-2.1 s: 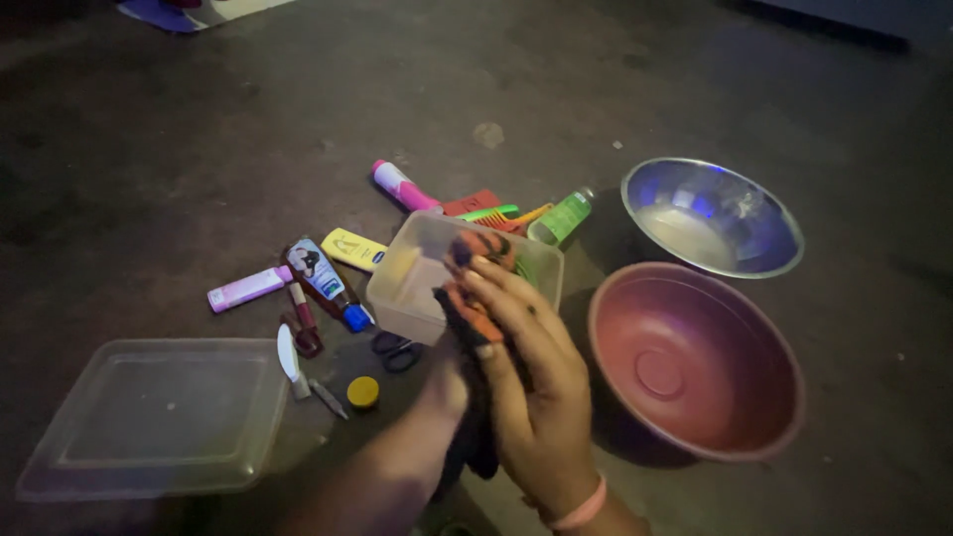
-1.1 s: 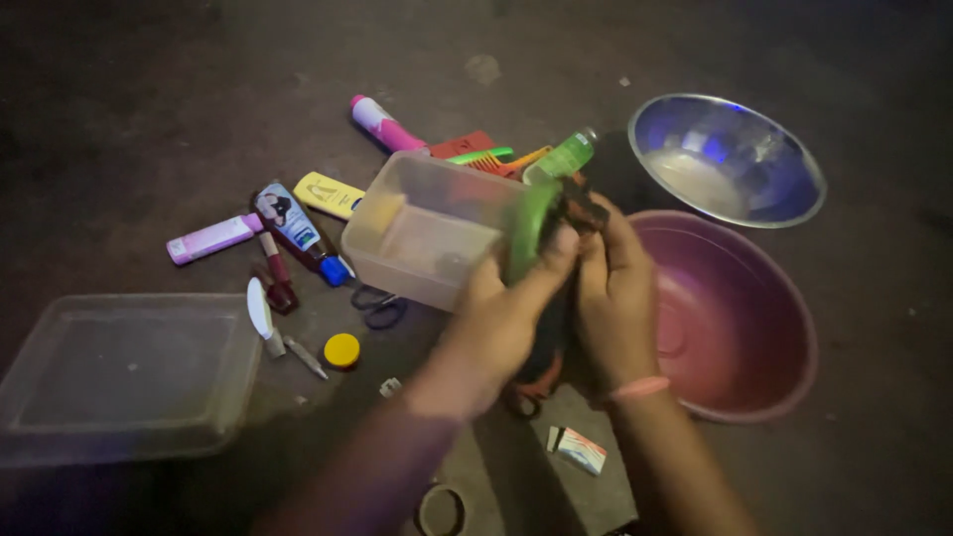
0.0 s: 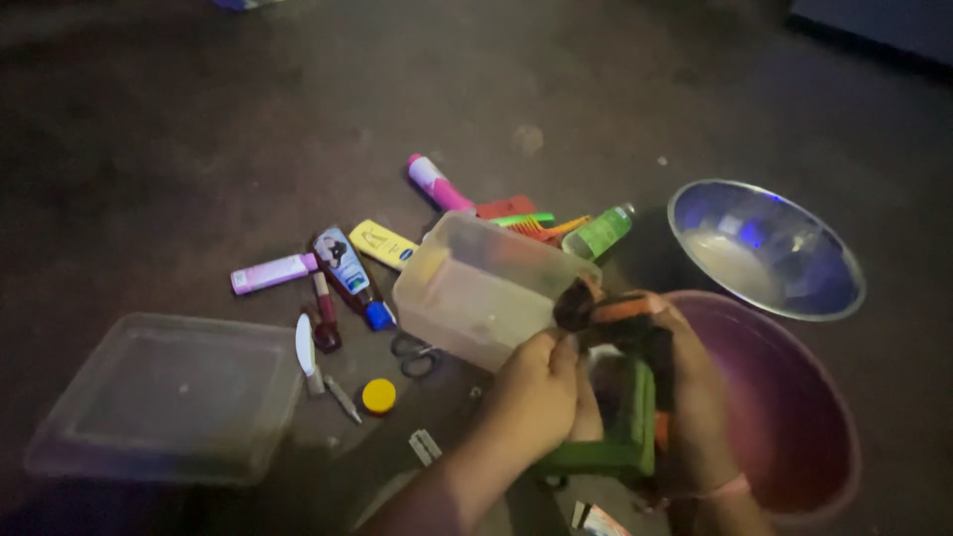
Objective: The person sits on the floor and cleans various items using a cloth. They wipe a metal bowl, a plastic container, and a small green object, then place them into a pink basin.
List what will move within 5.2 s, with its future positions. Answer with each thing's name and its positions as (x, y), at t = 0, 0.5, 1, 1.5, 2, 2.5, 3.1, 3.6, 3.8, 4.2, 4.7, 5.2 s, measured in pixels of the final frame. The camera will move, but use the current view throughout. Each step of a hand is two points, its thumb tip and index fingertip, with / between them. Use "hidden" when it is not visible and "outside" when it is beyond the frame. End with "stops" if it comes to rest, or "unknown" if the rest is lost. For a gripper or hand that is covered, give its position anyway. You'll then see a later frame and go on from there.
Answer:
small green-framed mirror: (608, 409) (611, 414) (614, 419) (619, 424) (571, 363) (614, 421) (514, 298) (541, 314) (535, 311) (515, 302) (507, 301) (492, 296)
orange and black striped cloth: (625, 335) (587, 370) (553, 368) (669, 372) (766, 346) (626, 340) (587, 367) (616, 378) (552, 379) (532, 394) (536, 391) (522, 390)
left hand: (564, 343)/(572, 340) (563, 341)/(584, 340) (530, 308)/(559, 315) (643, 333)/(665, 403) (581, 314)/(604, 324) (601, 338)/(630, 322) (458, 240)/(528, 250) (498, 253)/(561, 268) (500, 258)/(567, 282) (481, 252)/(541, 270) (449, 256)/(523, 258) (432, 272)/(480, 253)
right hand: (657, 307)/(615, 294) (633, 361)/(607, 354) (611, 361)/(592, 341) (716, 309)/(683, 308) (850, 299)/(781, 272) (635, 310)/(616, 296) (600, 336)/(592, 321) (660, 315)/(641, 306) (561, 355)/(561, 339) (543, 369)/(538, 349) (546, 367)/(546, 356) (530, 382)/(529, 368)

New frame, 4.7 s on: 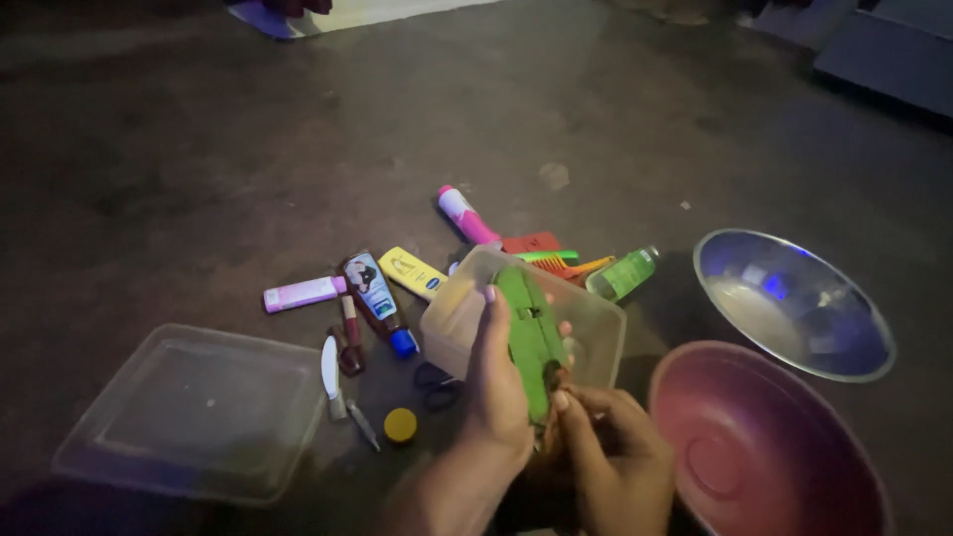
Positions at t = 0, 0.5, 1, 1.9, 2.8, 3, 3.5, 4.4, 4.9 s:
small green-framed mirror: (530, 339) (514, 333) (521, 342) (528, 352) (551, 350) (572, 372) (566, 334) (560, 359) (563, 374)
orange and black striped cloth: (554, 432) (541, 430) (555, 436) (559, 442) (576, 435) (624, 442) (588, 411) (582, 441) (655, 443)
left hand: (477, 292)/(547, 298) (459, 307)/(504, 289) (475, 306)/(522, 293) (475, 313)/(537, 307) (520, 311)/(568, 311) (560, 335)/(578, 323) (572, 335)/(585, 326) (568, 350)/(577, 347) (570, 363)/(540, 338)
right hand: (565, 408)/(565, 397) (548, 422)/(548, 407) (566, 409)/(564, 395) (567, 415)/(565, 406) (589, 400)/(591, 390) (671, 373)/(672, 355) (594, 389)/(597, 335) (600, 409)/(593, 388) (767, 372)/(754, 352)

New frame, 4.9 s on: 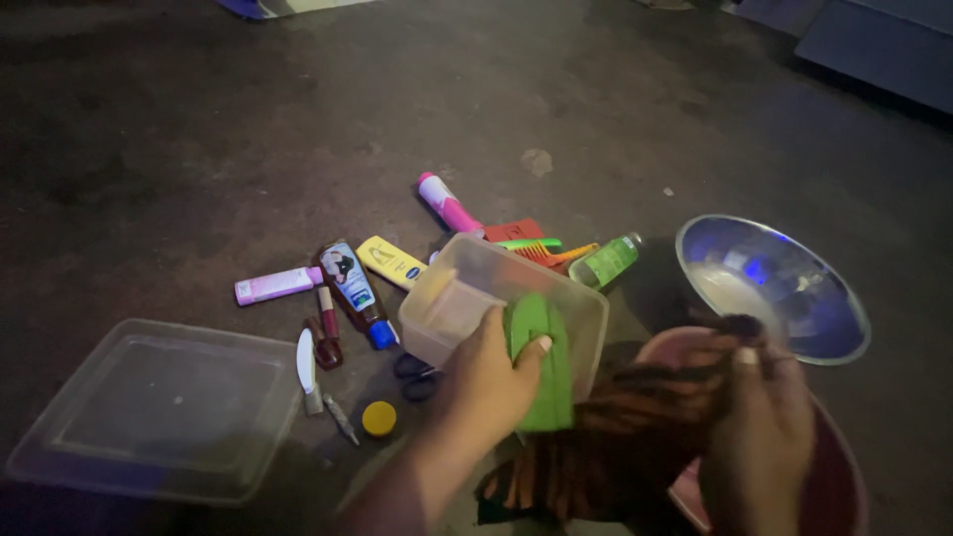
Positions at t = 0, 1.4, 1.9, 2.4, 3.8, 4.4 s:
small green-framed mirror: (542, 362) (574, 413) (570, 415) (525, 350) (559, 361) (569, 365)
orange and black striped cloth: (633, 429) (609, 409) (599, 419) (617, 410) (578, 395) (593, 344)
left hand: (548, 350)/(518, 325) (599, 380)/(593, 368) (567, 351)/(547, 351) (501, 307)/(542, 314) (540, 323)/(584, 322) (561, 347)/(587, 326)
right hand: (742, 356)/(730, 336) (626, 382)/(620, 351) (617, 378)/(606, 353) (659, 367)/(655, 325) (591, 394)/(590, 348) (571, 402)/(577, 326)

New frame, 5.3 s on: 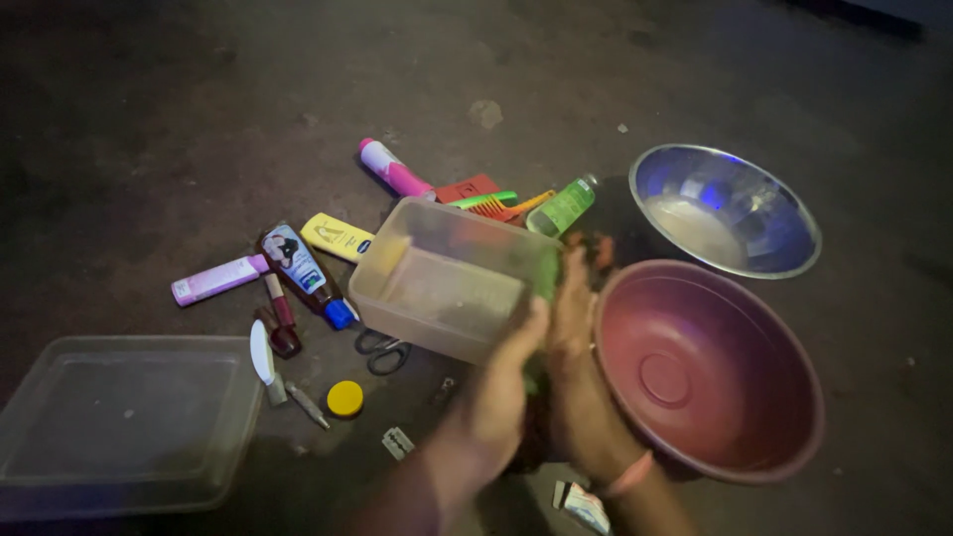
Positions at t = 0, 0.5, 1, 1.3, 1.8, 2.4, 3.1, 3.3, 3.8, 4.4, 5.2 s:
small green-framed mirror: (542, 305) (500, 302) (579, 307) (497, 283) hidden (574, 274) (677, 358) (667, 363) stops
orange and black striped cloth: (578, 313) (537, 302) (525, 427) (553, 349) (544, 420) (526, 430) (518, 429) (518, 429) (523, 393) (566, 316) (482, 348)
translucent rectangular plastic container: (454, 283) (454, 283) (454, 283) (454, 283) (454, 283) (454, 283) (461, 286) (460, 284) (454, 285) (512, 323) (475, 237)
left hand: (525, 301)/(544, 277) (501, 300)/(535, 286) (535, 333)/(544, 321) (514, 331)/(506, 308) (548, 311)/(545, 283) (516, 294)/(531, 290) (502, 383)/(500, 327) (462, 357)/(472, 340) (460, 261)/(459, 262) (526, 294)/(528, 307) (419, 231)/(456, 251)
right hand: (558, 337)/(559, 256) (525, 376)/(513, 279) (628, 295)/(587, 271) (607, 318)/(568, 286) (617, 300)/(584, 279) (569, 308)/(581, 267) (677, 359)/(704, 342) (614, 345)/(659, 323) (552, 386)/(553, 337) (562, 323)/(580, 239) (471, 375)/(466, 340)

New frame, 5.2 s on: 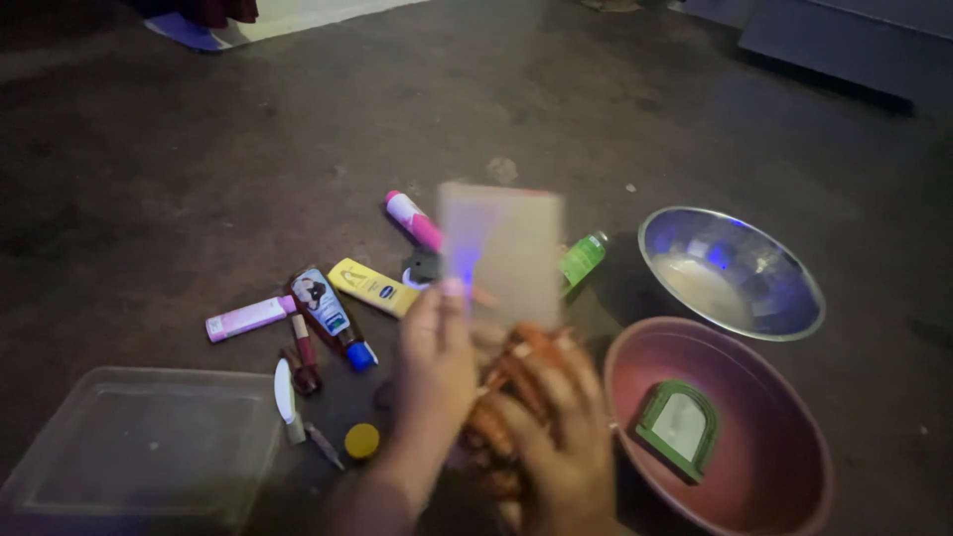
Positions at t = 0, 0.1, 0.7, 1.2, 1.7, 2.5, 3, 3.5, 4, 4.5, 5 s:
orange and black striped cloth: (517, 402) (550, 387) (679, 369) (539, 376) (605, 379) (682, 376) (667, 371) (659, 393) (643, 370) (546, 377) (606, 373)
translucent rectangular plastic container: (500, 290) (546, 290) (558, 408) (538, 382) (543, 388) (556, 381) (524, 401) (531, 401) (534, 398) (481, 405) (481, 398)
left hand: (450, 285)/(482, 303) (490, 297)/(514, 321) (568, 414)/(524, 390) (517, 325)/(504, 349) (507, 324)/(493, 364) (481, 306)/(481, 329) (564, 328)/(494, 365) (535, 325)/(513, 332) (501, 307)/(481, 356) (472, 298)/(456, 348) (452, 305)/(455, 287)
right hand: (495, 424)/(493, 390) (527, 406)/(529, 366) (684, 354)/(666, 316) (511, 396)/(531, 322) (569, 352)/(588, 311) (697, 331)/(665, 323) (736, 312)/(661, 295) (685, 342)/(641, 307) (632, 346)/(635, 325) (538, 359)/(543, 326) (596, 350)/(603, 327)

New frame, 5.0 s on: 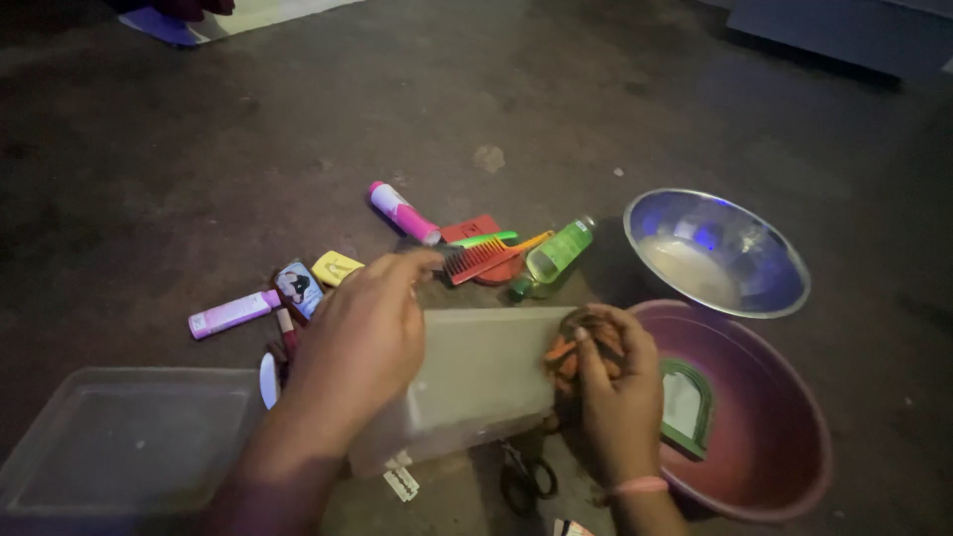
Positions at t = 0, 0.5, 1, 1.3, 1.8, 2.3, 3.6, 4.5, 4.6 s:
orange and black striped cloth: (584, 357) (565, 333) (584, 352) (562, 333) (519, 357) (612, 344) (506, 342) (410, 406) (485, 370)
translucent rectangular plastic container: (462, 387) (463, 394) (489, 395) (490, 393) (473, 392) (498, 367) (452, 381) (475, 382) (460, 388)
left hand: (429, 294)/(433, 276) (507, 321)/(451, 351) (535, 341)/(510, 326) (483, 299)/(486, 343) (493, 293)/(501, 332) (432, 281)/(423, 333) (427, 278)/(426, 341) (345, 357)/(352, 370) (339, 331)/(356, 363)
right hand: (579, 335)/(586, 313) (571, 341)/(581, 280) (563, 334)/(582, 287) (533, 318)/(560, 279) (494, 356)/(515, 322) (588, 321)/(588, 303) (480, 374)/(503, 321) (415, 440)/(395, 387) (491, 394)/(486, 346)

